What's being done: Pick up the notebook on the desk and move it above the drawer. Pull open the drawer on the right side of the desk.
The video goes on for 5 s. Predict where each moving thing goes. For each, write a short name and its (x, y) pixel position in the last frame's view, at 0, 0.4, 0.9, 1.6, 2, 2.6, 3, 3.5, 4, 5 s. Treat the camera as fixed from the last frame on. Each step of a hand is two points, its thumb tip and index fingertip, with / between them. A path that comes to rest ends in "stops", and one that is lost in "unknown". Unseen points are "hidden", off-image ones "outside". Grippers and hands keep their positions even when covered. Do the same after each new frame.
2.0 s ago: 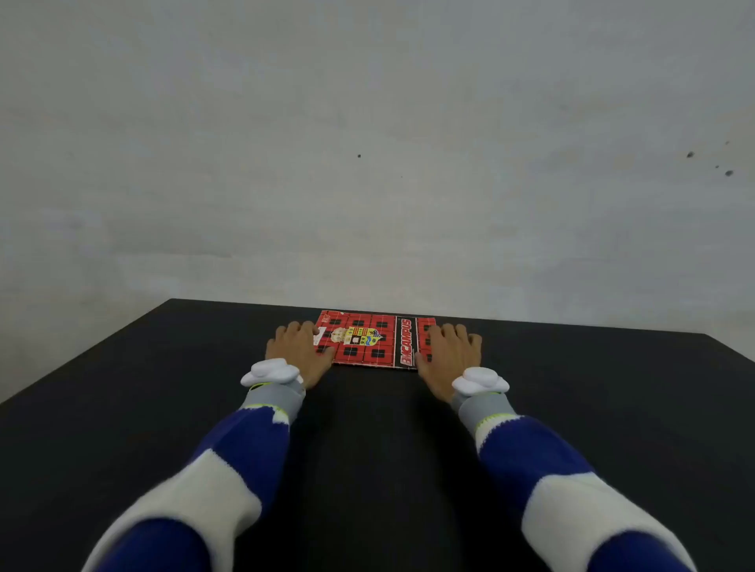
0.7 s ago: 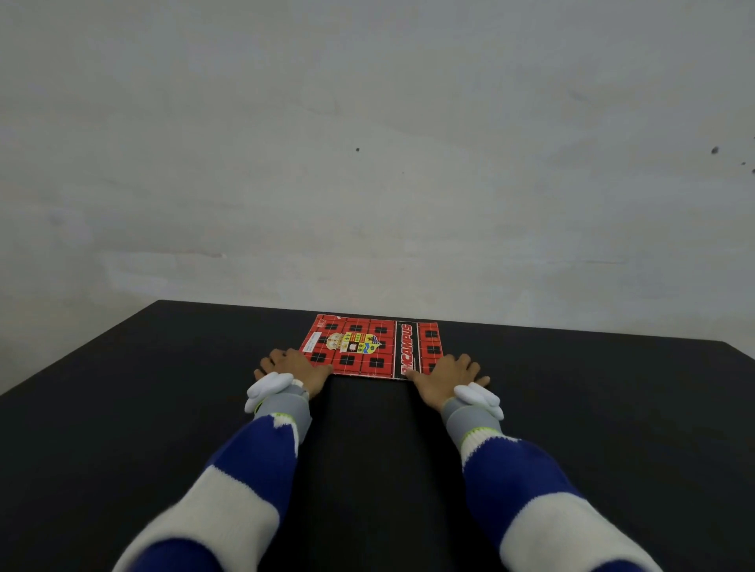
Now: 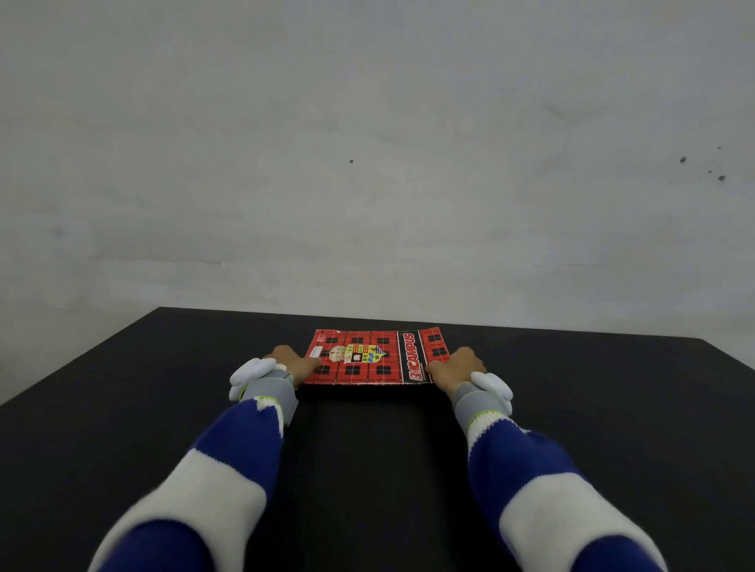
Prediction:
red plaid notebook: (376, 356) (382, 364) (392, 374) (472, 405) (550, 436) (722, 507) outside outside outside outside
left hand: (321, 360)/(294, 366) (325, 356)/(308, 377) (332, 369)/(323, 381) (396, 407)/(417, 419) (459, 430)/(482, 442) (582, 480)/(613, 490) (661, 528)/(688, 546) outside outside outside
right hand: (430, 364)/(442, 368) (450, 357)/(461, 365) (476, 357)/(491, 362) (581, 374)/(596, 388) (699, 406)/(711, 427) outside outside outside outside outside

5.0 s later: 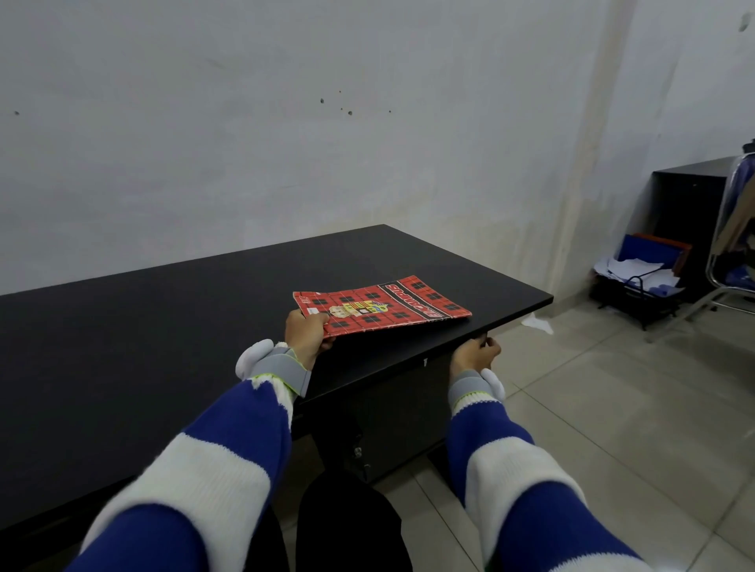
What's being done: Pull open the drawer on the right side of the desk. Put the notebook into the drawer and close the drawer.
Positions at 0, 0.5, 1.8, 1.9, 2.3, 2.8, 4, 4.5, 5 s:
black desk drawer: (401, 379) (401, 379) (405, 379) (407, 380) (418, 380) (445, 382) (461, 404) (455, 408) (455, 408)
bunch of keys: (426, 363) (426, 363) (434, 362) (437, 361) (445, 367) (469, 382) (488, 403) (480, 410) (480, 410)
left hand: (323, 319)/(330, 316) (320, 320)/(326, 318) (322, 319)/(322, 315) (322, 319)/(322, 315) (322, 318)/(324, 314) (323, 319)/(324, 314) (327, 318)/(311, 307) (333, 324)/(315, 303) (350, 326)/(329, 300)
right hand: (481, 338)/(487, 342) (430, 341)/(431, 346) (432, 360)/(442, 362) (435, 362)/(442, 363) (441, 364)/(455, 355) (466, 384)/(473, 378) (487, 402)/(495, 388) (475, 320)/(495, 303) (453, 305)/(469, 303)

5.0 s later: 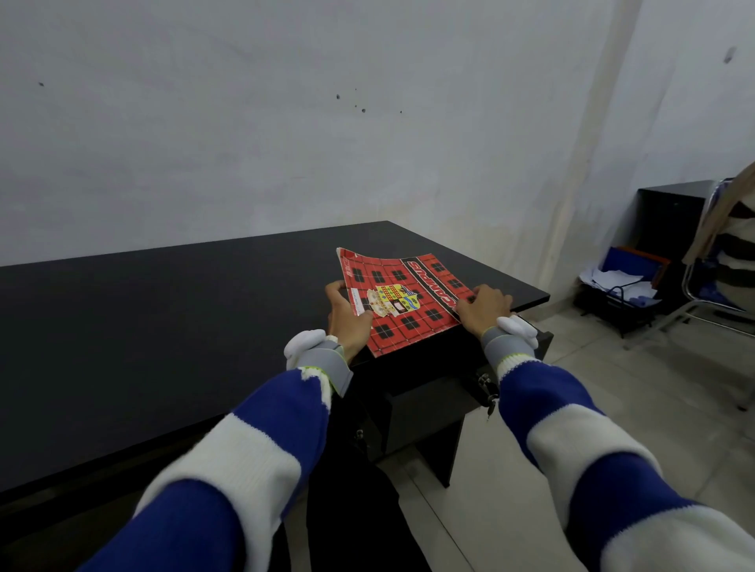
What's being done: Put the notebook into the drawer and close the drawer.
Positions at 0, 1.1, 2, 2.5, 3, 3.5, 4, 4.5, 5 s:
red plaid notebook: (405, 298) (474, 310) (471, 337) (474, 346) (469, 349) (457, 363) (459, 363) (462, 358) hidden
black desk drawer: (462, 389) (462, 389) (462, 389) (462, 389) (462, 389) (462, 389) (462, 389) (463, 388) (456, 369)
left hand: (367, 311)/(347, 287) (415, 342)/(421, 308) (417, 360)/(431, 325) (427, 368)/(437, 352) (413, 368)/(436, 354) (424, 370)/(423, 367) (438, 401)/(436, 367) (427, 395)/(442, 364) (405, 375)/(430, 355)
right hand: (461, 298)/(475, 297) (531, 281)/(517, 298) (537, 284)/(526, 291) (527, 321)/(525, 321) (504, 323)/(532, 314) (496, 325)/(513, 315) (498, 339)/(539, 327) (494, 340)/(545, 344) (511, 328)/(526, 327)

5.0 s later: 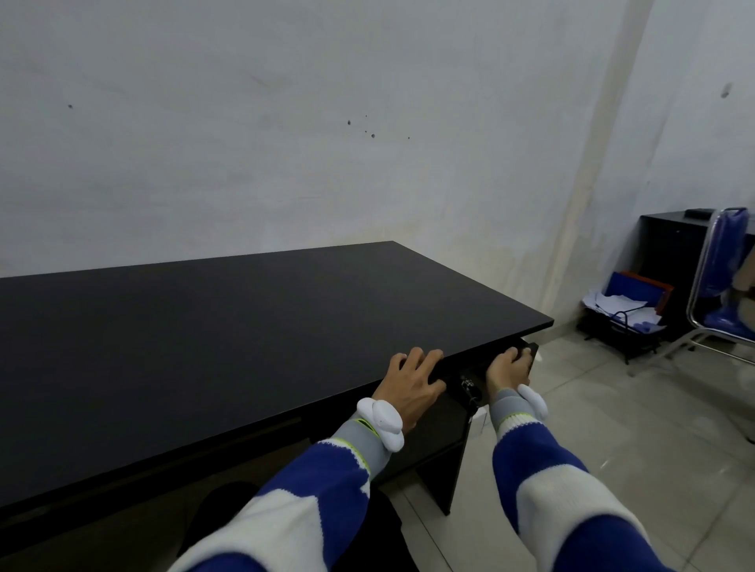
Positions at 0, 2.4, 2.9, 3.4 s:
black desk drawer: (460, 392) hidden hidden (423, 385)
bunch of keys: (470, 392) hidden hidden (433, 380)

